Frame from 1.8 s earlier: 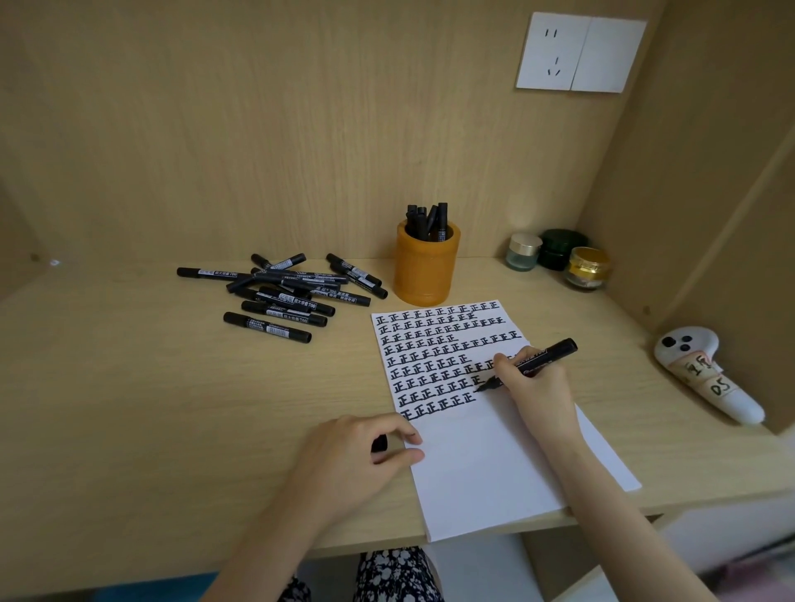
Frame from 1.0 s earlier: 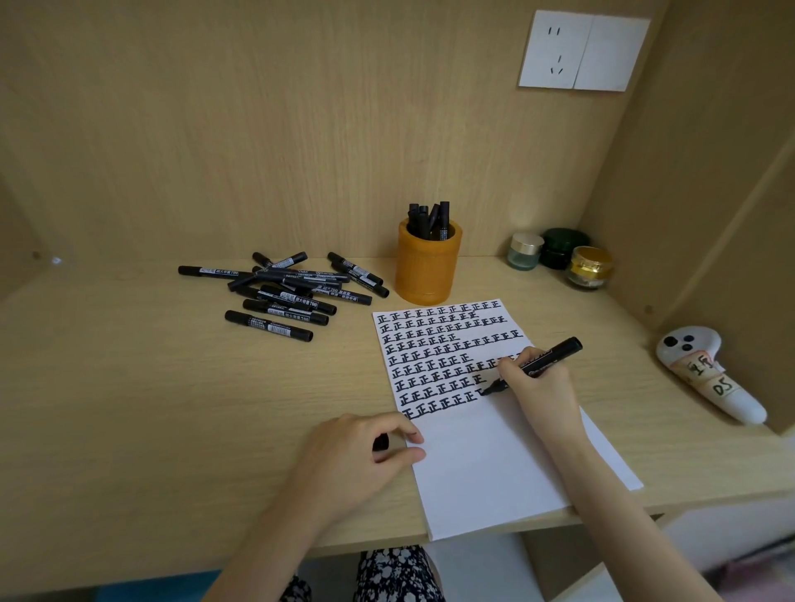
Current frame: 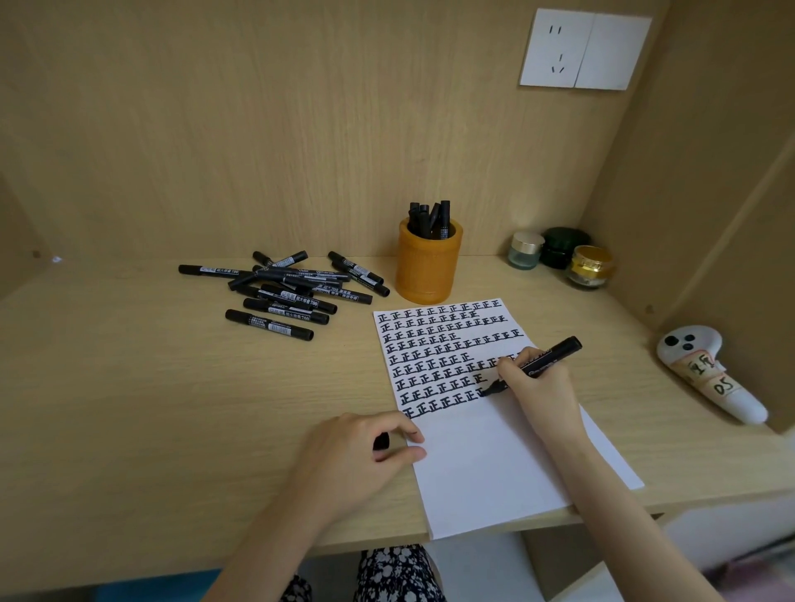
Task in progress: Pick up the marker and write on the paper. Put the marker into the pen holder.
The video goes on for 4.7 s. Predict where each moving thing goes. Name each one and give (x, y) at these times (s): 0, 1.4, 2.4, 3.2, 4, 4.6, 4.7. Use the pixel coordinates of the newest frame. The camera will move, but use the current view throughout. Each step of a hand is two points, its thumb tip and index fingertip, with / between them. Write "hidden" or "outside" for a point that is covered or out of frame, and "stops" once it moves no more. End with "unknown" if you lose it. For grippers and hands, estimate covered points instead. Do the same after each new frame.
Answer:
black marker: (533, 366) (555, 359) (448, 378) (411, 349) (467, 187) (437, 216) (435, 216)
left hand: (429, 451)/(426, 440) (397, 407)/(407, 394) (416, 415)/(411, 390) (388, 373)/(382, 351) (342, 356)/(343, 341) (333, 356)/(339, 337) (330, 355)/(336, 337)
right hand: (502, 364)/(517, 383) (523, 334)/(531, 361) (432, 366)/(430, 394) (443, 332)/(466, 312) (462, 186)/(468, 175) (452, 225)/(441, 203) (453, 223)/(445, 200)

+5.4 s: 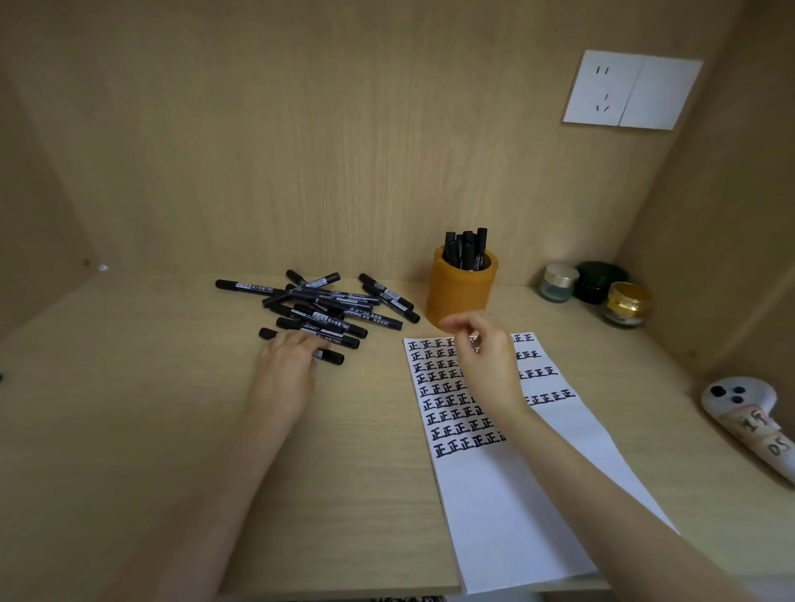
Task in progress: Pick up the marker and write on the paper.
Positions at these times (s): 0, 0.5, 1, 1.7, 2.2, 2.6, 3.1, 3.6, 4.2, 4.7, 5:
black marker: (302, 346) (395, 369) (444, 385) (477, 410) (579, 405) (590, 407) stops
left hand: (314, 355)/(328, 333) (402, 375)/(407, 356) (422, 394)/(422, 386) (469, 427)/(457, 420) (469, 490)/(465, 482) stops
right hand: (460, 328)/(441, 323) (404, 360)/(405, 357) (447, 370)/(445, 376) (448, 398)/(462, 419) (546, 380)/(563, 405) (549, 386)/(567, 411) (548, 393)/(565, 417) (553, 396)/(570, 416) (555, 402)/(574, 418) stops

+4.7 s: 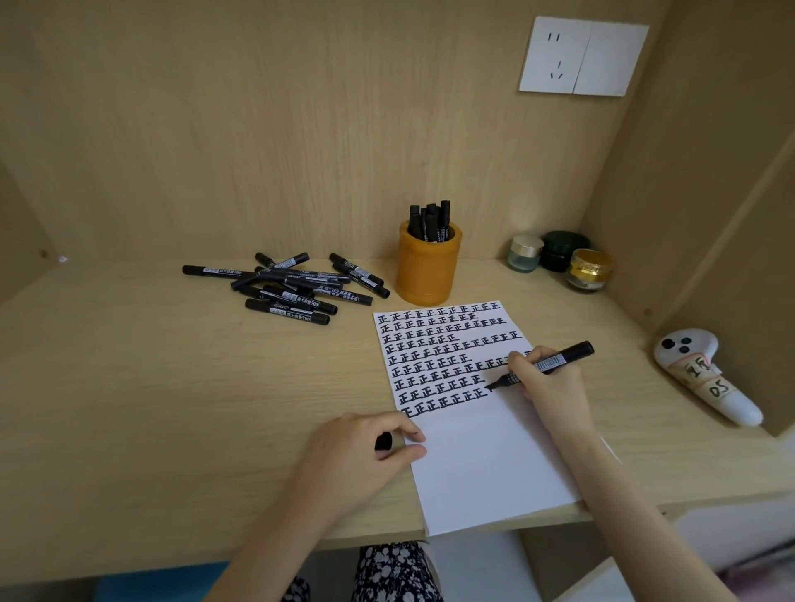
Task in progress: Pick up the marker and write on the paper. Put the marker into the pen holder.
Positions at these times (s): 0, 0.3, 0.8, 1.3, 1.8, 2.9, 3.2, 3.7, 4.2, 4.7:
black marker: (542, 366) (543, 367) (547, 367) (553, 365) (511, 358) (415, 376) (414, 373) (395, 353) (466, 201) (439, 214)
left hand: (431, 448)/(428, 439) (430, 448)/(427, 439) (431, 449)/(428, 439) (432, 446)/(431, 435) (408, 412)/(398, 389) (395, 405)/(384, 389) (394, 401)/(383, 384) (395, 359)/(387, 346) (358, 358)/(359, 342) (352, 357)/(356, 339)
right hand: (512, 358)/(529, 375) (514, 363)/(530, 376) (520, 362)/(534, 376) (523, 357)/(536, 372) (487, 337)/(492, 356) (397, 374)/(398, 377) (399, 365)/(401, 381) (402, 355)/(402, 339) (461, 200)/(470, 195) (447, 223)/(452, 200)

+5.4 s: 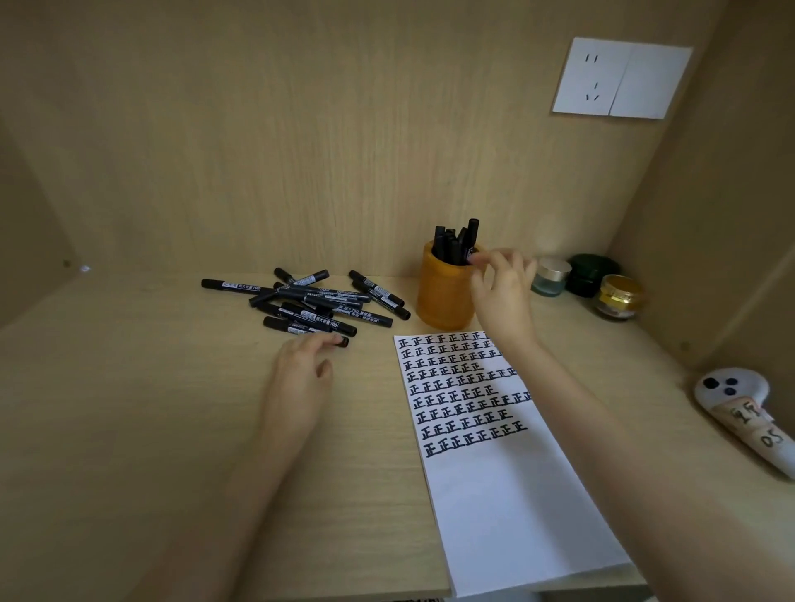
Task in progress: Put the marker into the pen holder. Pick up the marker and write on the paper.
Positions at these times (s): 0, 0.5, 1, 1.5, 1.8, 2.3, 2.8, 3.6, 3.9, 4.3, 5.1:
black marker: (306, 331) (306, 343) (400, 372) (429, 384) (439, 389) (480, 396) (588, 400) (589, 404) stops
left hand: (326, 360)/(337, 331) (329, 348)/(333, 329) (409, 377)/(407, 356) (411, 397)/(413, 391) (419, 404)/(416, 409) (454, 430)/(439, 420) (460, 494)/(458, 479) stops
right hand: (478, 270)/(471, 257) (463, 325)/(446, 318) (404, 366)/(403, 372) (441, 365)/(435, 370) (452, 368)/(447, 379) (455, 380)/(463, 391) (562, 371)/(565, 392) (549, 385)/(562, 411) (554, 389)/(568, 412) stops

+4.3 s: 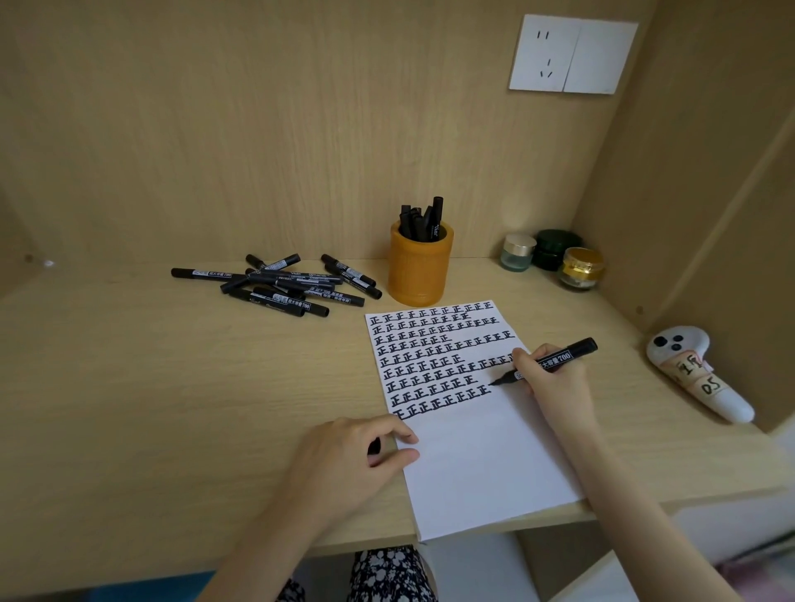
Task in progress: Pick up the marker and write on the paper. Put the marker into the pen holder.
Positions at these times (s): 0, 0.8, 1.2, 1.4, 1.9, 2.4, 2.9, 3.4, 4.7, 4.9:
black marker: (544, 361) (549, 362) (546, 363) (547, 363) (552, 363) (564, 360) (504, 367) (457, 380) (391, 354) (394, 347)
left hand: (423, 449)/(421, 436) (423, 450)/(421, 436) (423, 449)/(422, 436) (423, 451)/(421, 437) (422, 450)/(420, 436) (406, 432)/(419, 417) (403, 426)/(391, 398) (395, 421)/(387, 398) (373, 378)/(370, 359) (389, 352)/(385, 339)
right hand: (516, 355)/(529, 375) (519, 354)/(527, 375) (517, 359)/(527, 374) (520, 358)/(523, 374) (527, 360)/(534, 376) (535, 338)/(544, 364) (471, 345)/(486, 365) (419, 364)/(447, 385) (414, 354)/(425, 322) (400, 351)/(399, 336)

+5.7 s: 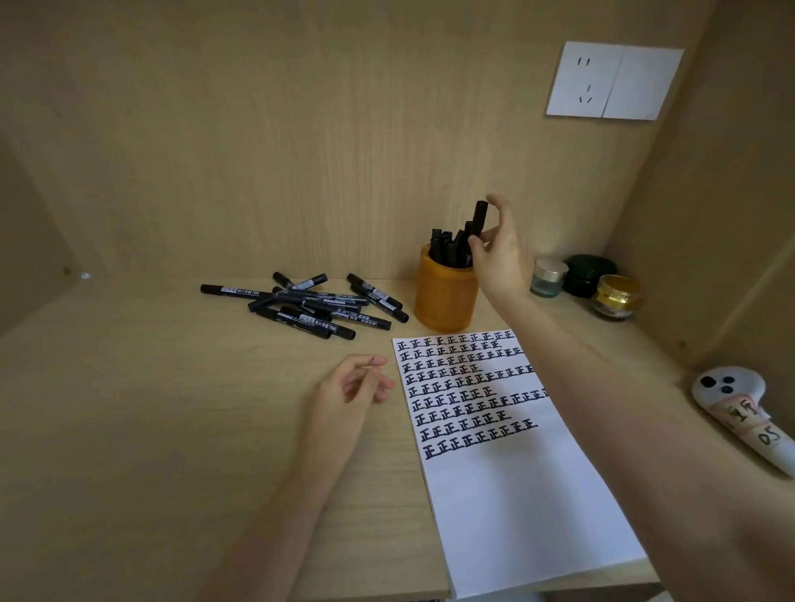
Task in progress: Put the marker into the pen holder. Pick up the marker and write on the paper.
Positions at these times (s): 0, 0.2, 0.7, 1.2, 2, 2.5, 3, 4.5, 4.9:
black marker: (318, 323) (318, 323) (318, 323) (320, 322) (421, 359) (441, 375) (453, 393) (605, 395) (600, 397)
black marker: (293, 323) (293, 323) (293, 323) (290, 319) (269, 352) stops
left hand: (379, 373)/(388, 364) (379, 374)/(388, 363) (369, 367)/(376, 353) (333, 332)/(350, 310) (428, 368)/(434, 348) (427, 387)/(422, 374) (433, 408)/(427, 409) (468, 492)/(458, 479) (469, 494)/(457, 479)
right hand: (479, 234)/(496, 193) (475, 246)/(475, 204) (479, 274)/(487, 241) (459, 362)/(440, 356) (427, 360)/(426, 345) (458, 355)/(443, 364) (441, 378)/(443, 389) (555, 368)/(584, 402) (562, 385)/(581, 407)

